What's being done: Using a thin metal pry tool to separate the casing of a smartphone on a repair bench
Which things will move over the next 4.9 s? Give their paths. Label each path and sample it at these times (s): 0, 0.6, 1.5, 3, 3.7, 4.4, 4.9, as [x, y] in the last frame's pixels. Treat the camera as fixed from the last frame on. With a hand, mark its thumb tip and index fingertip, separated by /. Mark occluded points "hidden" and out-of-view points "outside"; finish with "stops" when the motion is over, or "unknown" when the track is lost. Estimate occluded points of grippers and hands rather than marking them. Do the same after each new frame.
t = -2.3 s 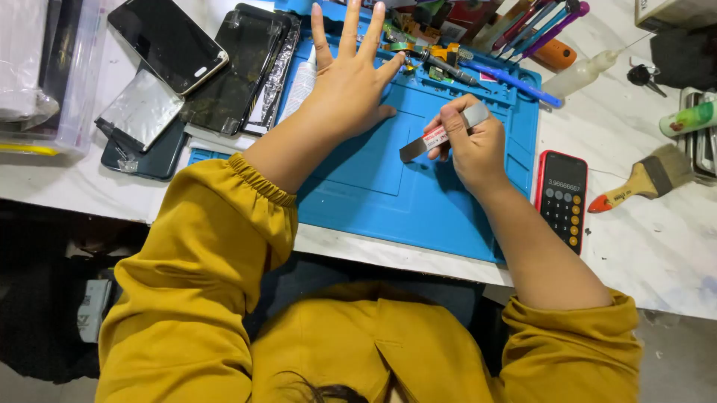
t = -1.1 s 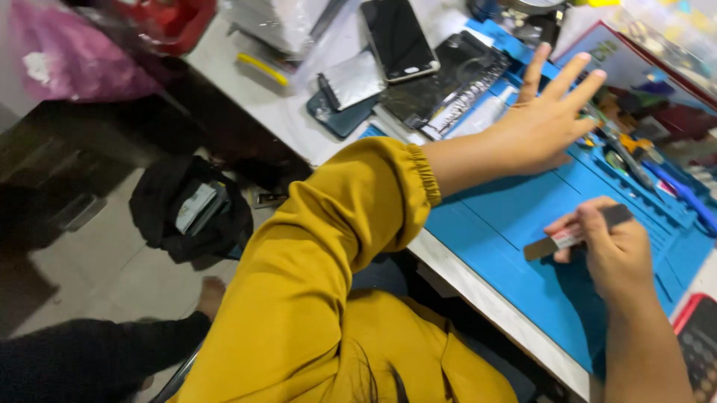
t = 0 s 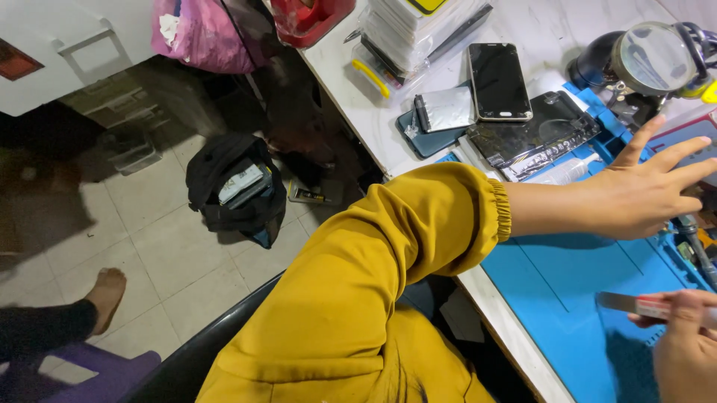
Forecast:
thin metal pry tool: [656, 308] [663, 301] [663, 297] [676, 306] [680, 309] [690, 307] [675, 285]
left hand: [664, 210]/[679, 209] outside [236, 70]/[165, 46] [454, 143]/[459, 110] [441, 151]/[441, 109] [282, 119]/[206, 99] [243, 136]/[244, 74]
right hand: [690, 289]/[672, 295] [678, 281]/[668, 290] [632, 282]/[633, 293] [653, 286]/[650, 291] [662, 288]/[651, 295] [684, 290]/[677, 282] [650, 292]/[656, 279]

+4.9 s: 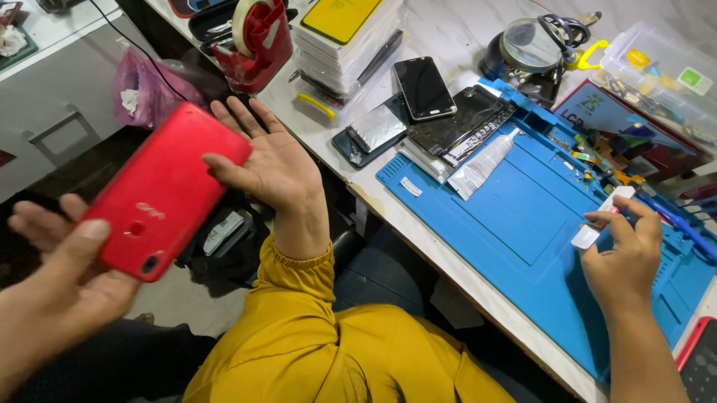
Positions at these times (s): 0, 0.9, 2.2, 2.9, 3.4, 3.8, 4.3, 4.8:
thin metal pry tool: [603, 217] [644, 221] hidden hidden outside stops
red smartphone with dark screen: [166, 190] [477, 162] [625, 206] [595, 215] [621, 199] [613, 199] [611, 224] [617, 205]
translucent needle-tip squeeze bottle: hidden outside outside outside outside outside outside [659, 175]
left hand: [208, 162]/[202, 118] [437, 150]/[520, 137] [630, 198]/[640, 179] [597, 102]/[609, 89] [600, 210]/[600, 205] [595, 208]/[576, 204] [612, 236]/[638, 203] [624, 213]/[622, 196]
right hand: [589, 230]/[589, 217] [589, 220]/[587, 214] [627, 218]/[615, 213] [625, 210]/[616, 219] [696, 210]/[677, 202] outside outside [663, 223]/[650, 204]

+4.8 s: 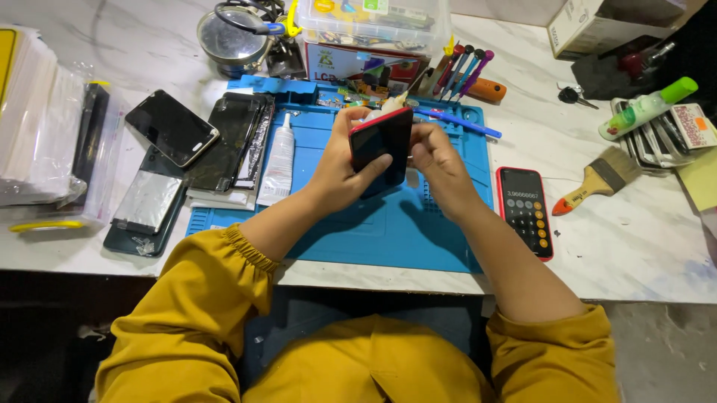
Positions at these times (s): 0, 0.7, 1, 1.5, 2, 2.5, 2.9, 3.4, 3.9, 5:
thin metal pry tool: [412, 175] [412, 175] [412, 175] [412, 175] [412, 175] [412, 175] [412, 175] [412, 175] [408, 162] [436, 145]
red smartphone with dark screen: [381, 151] [465, 124] [465, 125] [412, 143] [396, 155] [388, 155] [365, 151] [361, 157] [380, 171] [395, 182]
translucent needle-tip squeeze bottle: [391, 109] [380, 145] [383, 151] [394, 173] [384, 161] [500, 104] [538, 128] stops
left hand: [388, 156]/[380, 141] [390, 162]/[387, 117] [395, 168]/[390, 136] [398, 179]/[401, 164] [391, 159]/[391, 146] [375, 154]/[384, 131] [372, 141]/[340, 91] [367, 130]/[340, 107] [378, 152]/[355, 123] [389, 154]/[392, 138]
right hand: [418, 145]/[404, 132] [485, 91]/[469, 111] [479, 90]/[467, 108] [430, 126]/[433, 136] [397, 156]/[405, 129] [510, 97]/[539, 88] [543, 116]/[566, 109] [435, 141]/[437, 116] [410, 177]/[404, 153] [434, 163]/[433, 161]

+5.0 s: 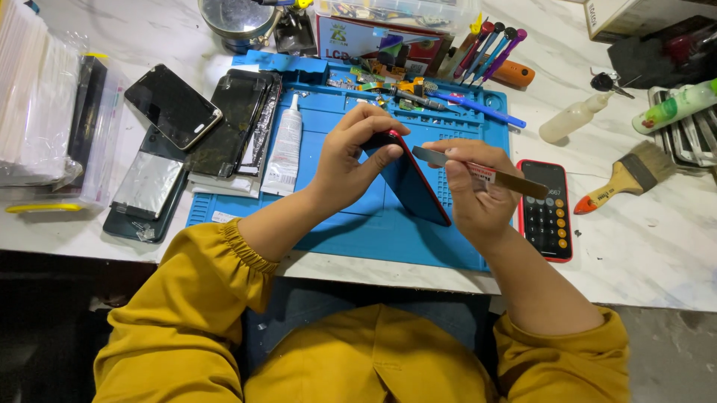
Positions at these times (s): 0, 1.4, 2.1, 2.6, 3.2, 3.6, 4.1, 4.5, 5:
thin metal pry tool: [479, 172] [468, 192] [465, 195] [455, 194] [454, 189] [450, 184] [461, 190] [467, 194] [414, 222]
red smartphone with dark screen: [408, 178] [405, 180] [404, 179] [399, 173] [398, 166] [398, 161] [399, 161] [395, 169] [381, 163]
left hand: [402, 147]/[407, 128] [403, 151]/[407, 138] [402, 149]/[405, 137] [398, 142]/[401, 133] [390, 127]/[392, 121] [374, 113]/[380, 112] [372, 112]/[381, 114] [378, 124]/[382, 124] [374, 120]/[372, 124]
right hand: [453, 159]/[451, 156] [431, 165]/[439, 171] [431, 165]/[437, 173] [429, 164]/[428, 174] [428, 162]/[430, 176] [432, 158]/[433, 174] [436, 171]/[441, 181] [427, 178]/[425, 180] [414, 181]/[422, 196]

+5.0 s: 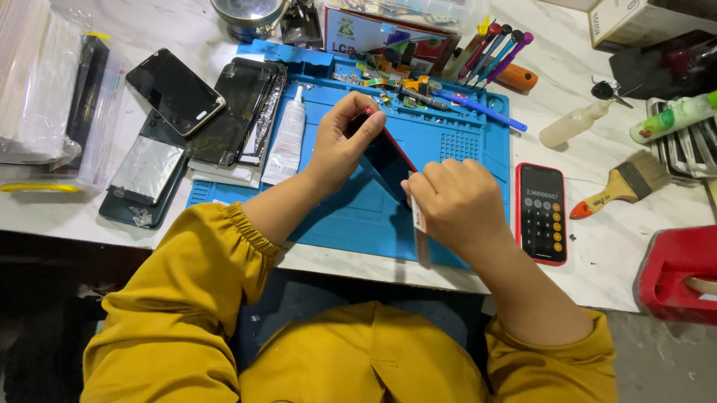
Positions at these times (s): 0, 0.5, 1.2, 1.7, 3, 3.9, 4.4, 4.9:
thin metal pry tool: [419, 218] [470, 165] [483, 167] [477, 177] [464, 193] [497, 162] [500, 174] [499, 183]
red smartphone with dark screen: [387, 159] [397, 167] [400, 164] [397, 163] [400, 164] [409, 172] [414, 175] [421, 179]
left hand: [382, 115]/[379, 119] [388, 118]/[381, 126] [398, 122]/[395, 118] [398, 122]/[395, 119] [395, 122]/[395, 124] [411, 148]/[408, 124] [418, 154]/[419, 123] [424, 163]/[424, 132]
right hand: [419, 178]/[426, 194] [419, 166]/[440, 194] [438, 151]/[441, 179] [430, 154]/[438, 179] [419, 164]/[437, 182] [448, 150]/[448, 148] [450, 158]/[465, 153] [443, 161]/[458, 161]

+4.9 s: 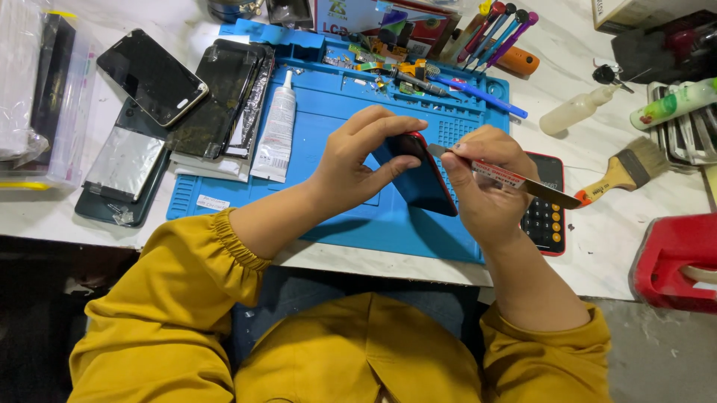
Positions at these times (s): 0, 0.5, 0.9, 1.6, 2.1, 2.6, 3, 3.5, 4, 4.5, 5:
thin metal pry tool: [504, 177] [499, 197] [499, 197] [438, 223] [507, 183] [497, 184] [491, 183] [448, 211] [500, 158] [493, 168] [500, 161]
red smartphone with dark screen: [421, 174] [423, 174] [420, 176] [411, 170] [425, 174] [413, 160] [411, 161] [403, 160] [414, 160] [409, 159] [406, 153]
left hand: [424, 156]/[425, 122] [422, 160]/[418, 135] [422, 162]/[418, 137] [420, 155]/[417, 133] [425, 159]/[420, 136] [413, 140]/[404, 117] [412, 140]/[404, 118] [413, 143]/[403, 118] [411, 141]/[403, 117] [410, 137]/[401, 113] [402, 125]/[393, 105]
right hand: [445, 154]/[460, 154] [442, 157]/[451, 163] [442, 158]/[451, 164] [428, 156]/[417, 173] [446, 154]/[460, 157] [440, 149]/[449, 154] [437, 145]/[443, 151] [434, 150]/[424, 159] [439, 141]/[450, 142] [437, 143]/[449, 144] [445, 138]/[455, 139]

